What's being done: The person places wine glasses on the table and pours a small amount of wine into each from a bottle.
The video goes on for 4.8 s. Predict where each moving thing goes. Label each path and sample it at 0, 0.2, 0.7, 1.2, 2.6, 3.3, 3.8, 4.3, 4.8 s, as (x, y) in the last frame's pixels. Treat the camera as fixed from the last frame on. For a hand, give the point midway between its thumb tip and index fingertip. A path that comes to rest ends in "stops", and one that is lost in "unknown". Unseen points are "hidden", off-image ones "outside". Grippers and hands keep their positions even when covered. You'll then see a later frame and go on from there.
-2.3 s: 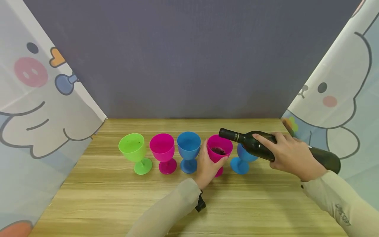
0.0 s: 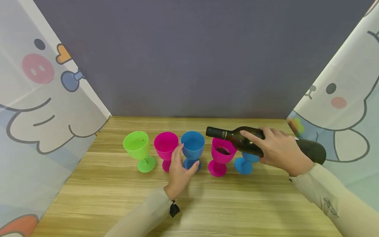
dark green wine bottle: (266, 143) (263, 142) (256, 140) (252, 137) (250, 133) stops
left hand: (190, 155) (190, 153) (191, 149) (190, 144) (192, 141) stops
right hand: (253, 147) (250, 145) (243, 144) (239, 142) (236, 138) stops

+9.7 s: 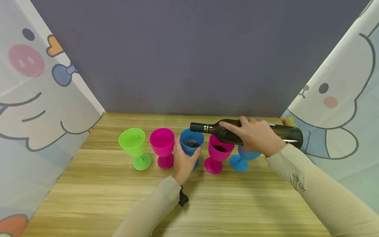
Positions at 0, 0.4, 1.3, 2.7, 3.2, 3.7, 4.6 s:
dark green wine bottle: (246, 133) (247, 133) (244, 130) (235, 142) (223, 150) (203, 154) (195, 155)
left hand: (189, 142) (190, 144) (187, 151) (153, 145) (153, 146) (155, 143) (158, 139)
right hand: (232, 137) (233, 136) (232, 132) (234, 139) (221, 148) (200, 153) (191, 152)

